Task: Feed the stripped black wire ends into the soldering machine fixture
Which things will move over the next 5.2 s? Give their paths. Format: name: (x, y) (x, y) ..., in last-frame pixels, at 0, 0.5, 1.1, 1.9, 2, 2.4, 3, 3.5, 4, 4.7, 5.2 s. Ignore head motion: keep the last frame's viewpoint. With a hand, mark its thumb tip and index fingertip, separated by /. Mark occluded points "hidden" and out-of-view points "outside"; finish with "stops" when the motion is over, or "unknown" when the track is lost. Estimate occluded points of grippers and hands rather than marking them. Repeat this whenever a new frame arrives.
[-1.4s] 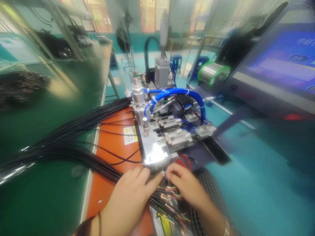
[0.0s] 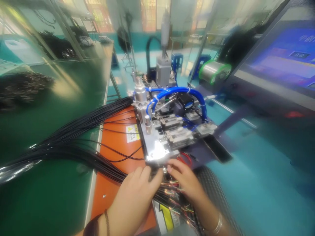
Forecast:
bundle of black wires with stripped ends: (101, 165) (99, 163) (98, 165) (96, 160) (96, 160) (97, 162) (94, 166) stops
left hand: (143, 184)/(159, 174) (145, 191)/(153, 179) (143, 193)/(152, 185) (143, 186)/(153, 178) (144, 187)/(154, 177) (145, 184)/(156, 173) (145, 185)/(152, 183) (144, 191)/(148, 198) (143, 190)/(149, 194) (146, 194)/(151, 197) (149, 191)/(154, 192)
right hand: (167, 165)/(164, 164) (166, 165)/(168, 171) (171, 191)/(166, 190) (169, 174)/(166, 175) (168, 176)/(166, 177) (166, 178)/(164, 180) (164, 193)/(157, 190) (162, 180)/(158, 184) (157, 179)/(157, 180) (159, 182)/(161, 181) (163, 178)/(159, 183)

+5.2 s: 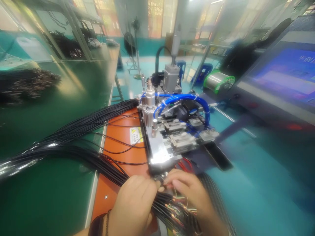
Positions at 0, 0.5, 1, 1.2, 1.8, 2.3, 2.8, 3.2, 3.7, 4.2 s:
bundle of black wires with stripped ends: (103, 166) (103, 166) (102, 162) (103, 161) (104, 159) (106, 161) (107, 161) (106, 162) stops
left hand: (153, 194)/(158, 196) (156, 199)/(163, 191) (149, 185)/(162, 176) (152, 184)/(163, 176) (159, 184)/(165, 178) (153, 185)/(168, 176) (156, 185)/(169, 175) (153, 186)/(168, 175) (155, 189)/(163, 180) (146, 192)/(157, 187)
right hand: (167, 182)/(163, 187) (166, 185)/(164, 191) (168, 174)/(166, 179) (170, 175)/(170, 180) (171, 175)/(171, 178) (170, 170)/(168, 174) (171, 170)/(170, 176) (170, 170)/(171, 176) (171, 172)/(168, 175) (171, 169)/(171, 177)

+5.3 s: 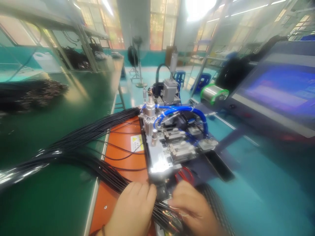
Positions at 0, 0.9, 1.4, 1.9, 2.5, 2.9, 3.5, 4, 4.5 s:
bundle of black wires with stripped ends: (103, 171) (103, 174) (102, 181) (103, 180) (103, 174) (103, 175) (104, 172) (106, 169) (107, 169)
left hand: (143, 200)/(153, 190) (148, 198)/(152, 184) (161, 209)/(165, 204) (166, 216)/(180, 212) (157, 207)/(164, 196) (154, 208)/(159, 204) (153, 207)/(159, 205) (152, 194)/(168, 186) (153, 192)/(166, 186)
right hand: (173, 208)/(167, 208) (168, 212)/(163, 217) (171, 212)/(164, 207) (170, 203)/(165, 207) (168, 199)/(171, 200) (171, 202)/(168, 202) (165, 193)/(163, 200) (171, 185)/(171, 192) (171, 186)/(171, 189)

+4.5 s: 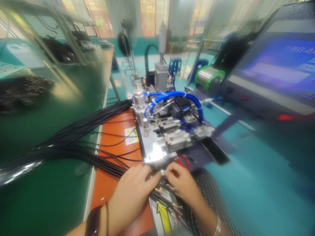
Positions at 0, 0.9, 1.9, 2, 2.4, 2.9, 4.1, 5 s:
bundle of black wires with stripped ends: (99, 164) (99, 166) (98, 170) (98, 170) (97, 170) (96, 167) (94, 176) (96, 174)
left hand: (149, 181)/(162, 174) (146, 185)/(159, 176) (140, 206)/(150, 183) (140, 205)/(150, 183) (142, 200)/(150, 186) (140, 189)/(150, 179) (145, 196)/(154, 184) (143, 199)/(152, 194)
right hand: (167, 174)/(167, 177) (167, 172)/(159, 171) (170, 202)/(164, 205) (169, 203)/(163, 206) (168, 202)/(163, 205) (167, 200)/(162, 203) (169, 188)/(164, 185) (159, 186)/(157, 190)

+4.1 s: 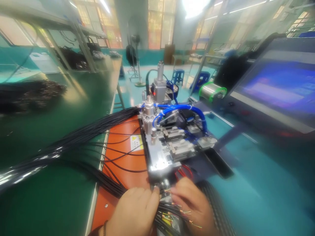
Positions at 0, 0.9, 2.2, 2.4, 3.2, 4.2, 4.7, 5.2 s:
bundle of black wires with stripped ends: (103, 180) (104, 179) (107, 173) (107, 172) (107, 173) (104, 177) (103, 174) (103, 174)
left hand: (151, 205)/(159, 193) (148, 208)/(156, 203) (152, 192)/(165, 185) (151, 192)/(166, 184) (151, 195)/(161, 187) (142, 220)/(154, 188) (141, 198)/(154, 178) (143, 200)/(154, 192)
right hand: (174, 198)/(169, 195) (165, 195)/(162, 199) (171, 180)/(170, 183) (171, 179)/(171, 184) (169, 180)/(166, 184) (175, 212)/(166, 214) (169, 207)/(162, 208) (171, 197)/(167, 193)

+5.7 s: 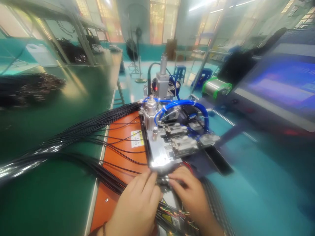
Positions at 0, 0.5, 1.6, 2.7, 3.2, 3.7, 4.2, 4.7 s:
bundle of black wires with stripped ends: (103, 176) (104, 172) (104, 171) (106, 166) (106, 167) (106, 168) (105, 170) (105, 174)
left hand: (154, 202)/(157, 191) (144, 210)/(163, 182) (147, 202)/(157, 202) (154, 188)/(164, 181) (153, 189)/(167, 179) (151, 193)/(168, 179) (151, 197)/(162, 186) (145, 204)/(154, 183)
right hand: (169, 180)/(167, 180) (164, 188)/(167, 188) (165, 189)/(161, 194) (172, 179)/(172, 182) (171, 174)/(170, 179) (171, 175)/(171, 180) (170, 173)/(167, 177) (171, 174)/(169, 176)

